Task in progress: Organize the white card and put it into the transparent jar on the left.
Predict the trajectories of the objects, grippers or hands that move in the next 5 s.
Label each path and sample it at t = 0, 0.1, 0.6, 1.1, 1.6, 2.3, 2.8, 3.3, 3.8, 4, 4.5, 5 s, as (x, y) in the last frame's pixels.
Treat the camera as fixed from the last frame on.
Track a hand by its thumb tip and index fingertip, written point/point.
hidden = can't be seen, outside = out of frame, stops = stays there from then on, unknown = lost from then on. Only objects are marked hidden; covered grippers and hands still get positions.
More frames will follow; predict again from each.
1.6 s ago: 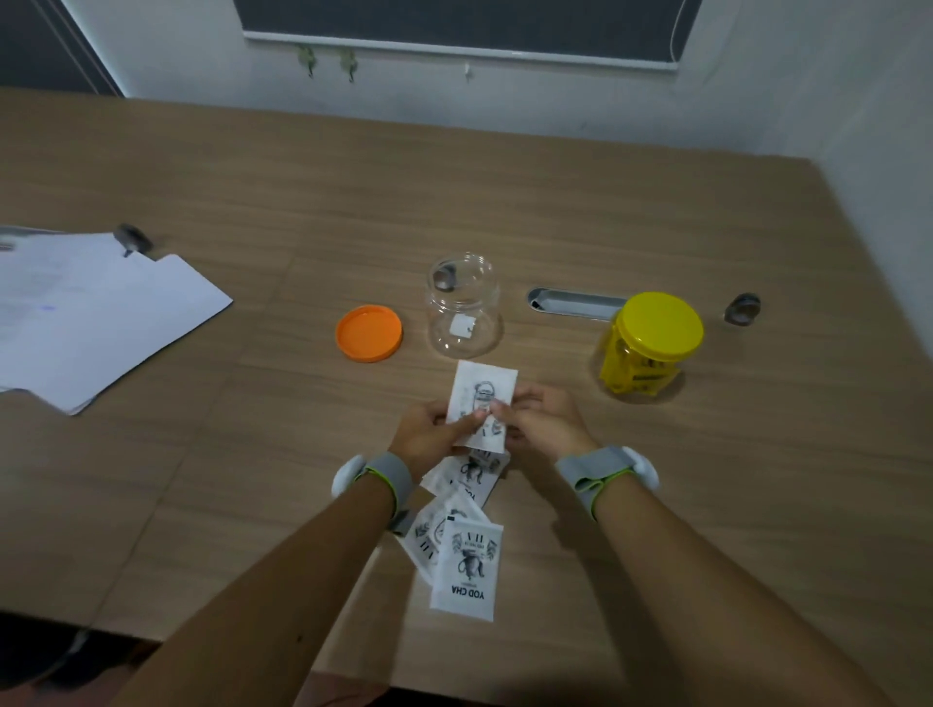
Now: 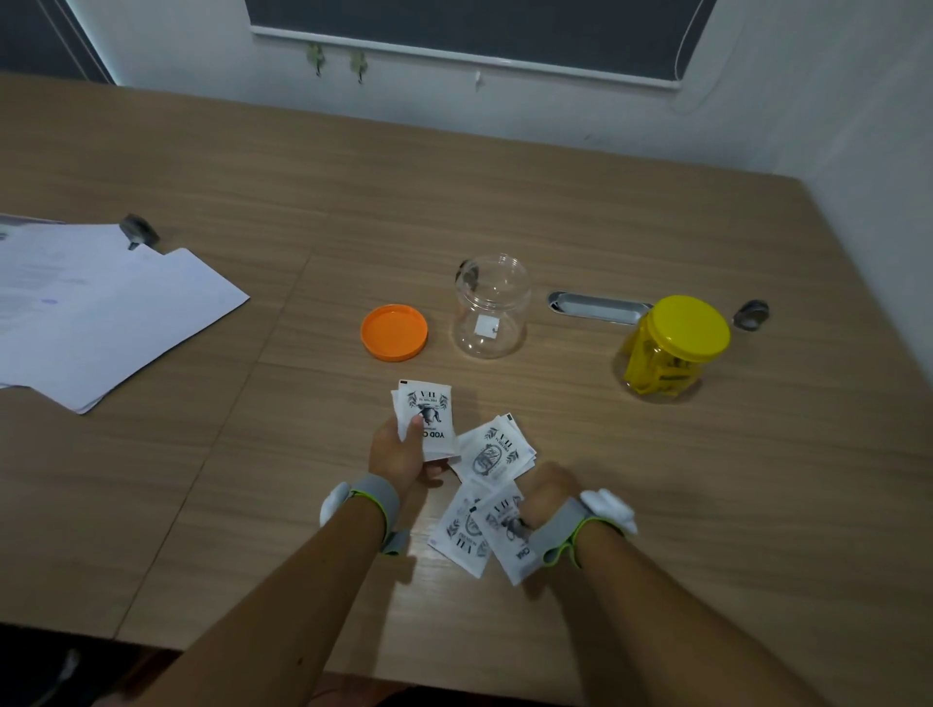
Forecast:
stack of white printed cards: (426, 418) (426, 418) (435, 421) (413, 408) (415, 418) (488, 360) (502, 254) (494, 293) (493, 315) stops
white printed card: (512, 532) (517, 532) (521, 445) (440, 410) (425, 418) hidden hidden hidden hidden hidden hidden hidden
white printed card: (465, 531) (465, 531) (465, 531) (465, 531) (500, 475) (505, 362) hidden hidden hidden hidden hidden hidden
small stack of white printed cards: (493, 453) (493, 453) (493, 453) (493, 453) (493, 453) (493, 453) (493, 453) (493, 453) (493, 453) (493, 441) (502, 406) (508, 255)
left hand: (420, 416)/(428, 425) (418, 416)/(426, 426) (425, 422)/(437, 426) (433, 421)/(430, 420) (413, 425)/(413, 418) (479, 346)/(492, 352) (493, 246)/(485, 244) (481, 282)/(476, 271) (446, 350)/(448, 350) (488, 404)/(472, 408) (506, 382)/(497, 378) (497, 242)/(494, 233)
right hand: (523, 496)/(529, 505) (521, 489)/(533, 495) (524, 437)/(526, 444) (485, 428)/(505, 464) (518, 478)/(510, 472) (513, 344)/(511, 355) (520, 257)/(522, 238) (510, 286)/(510, 275) (546, 378)/(555, 383) (514, 412)/(532, 423) (510, 392)/(508, 386) (522, 251)/(527, 238)

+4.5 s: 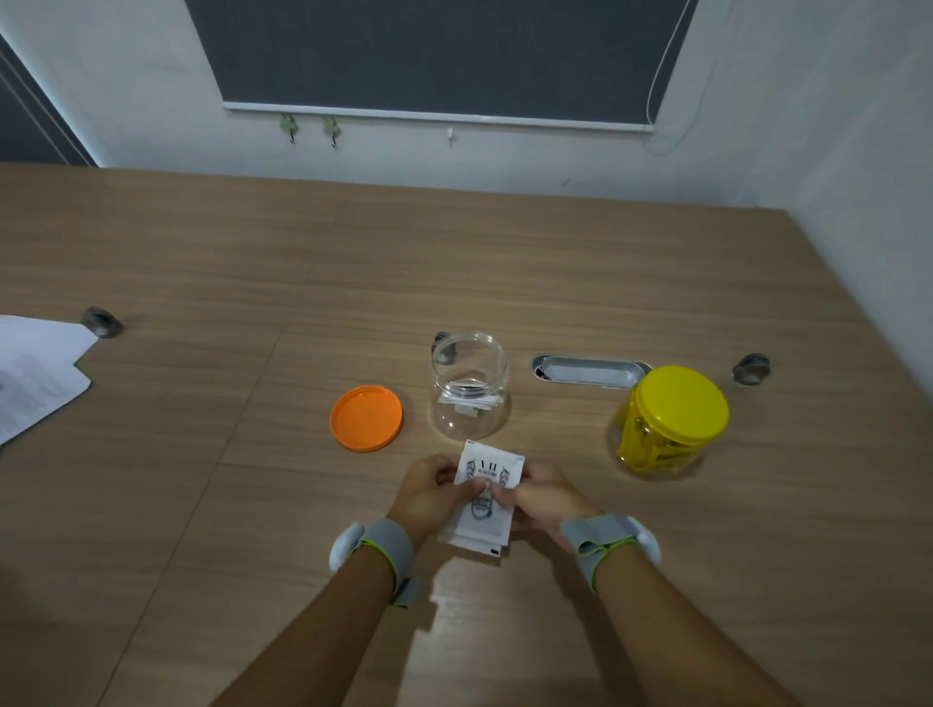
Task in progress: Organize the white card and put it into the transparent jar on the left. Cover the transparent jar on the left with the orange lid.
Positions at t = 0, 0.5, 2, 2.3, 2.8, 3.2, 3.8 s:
small stack of white printed cards: (484, 499) (479, 334) hidden hidden hidden hidden hidden
orange lid: (366, 417) (366, 417) (460, 337) (475, 344) (470, 371) (475, 372) (471, 363)
left hand: (481, 484)/(473, 476) (462, 331)/(458, 320) (477, 370)/(416, 291) (476, 401)/(416, 320) (477, 415)/(443, 351) stops
right hand: (488, 493)/(486, 484) (490, 337)/(495, 322) (462, 297)/(441, 318) (444, 352)/(465, 302) (451, 403)/(451, 330) (447, 365)/(484, 335) (451, 387)/(477, 328)

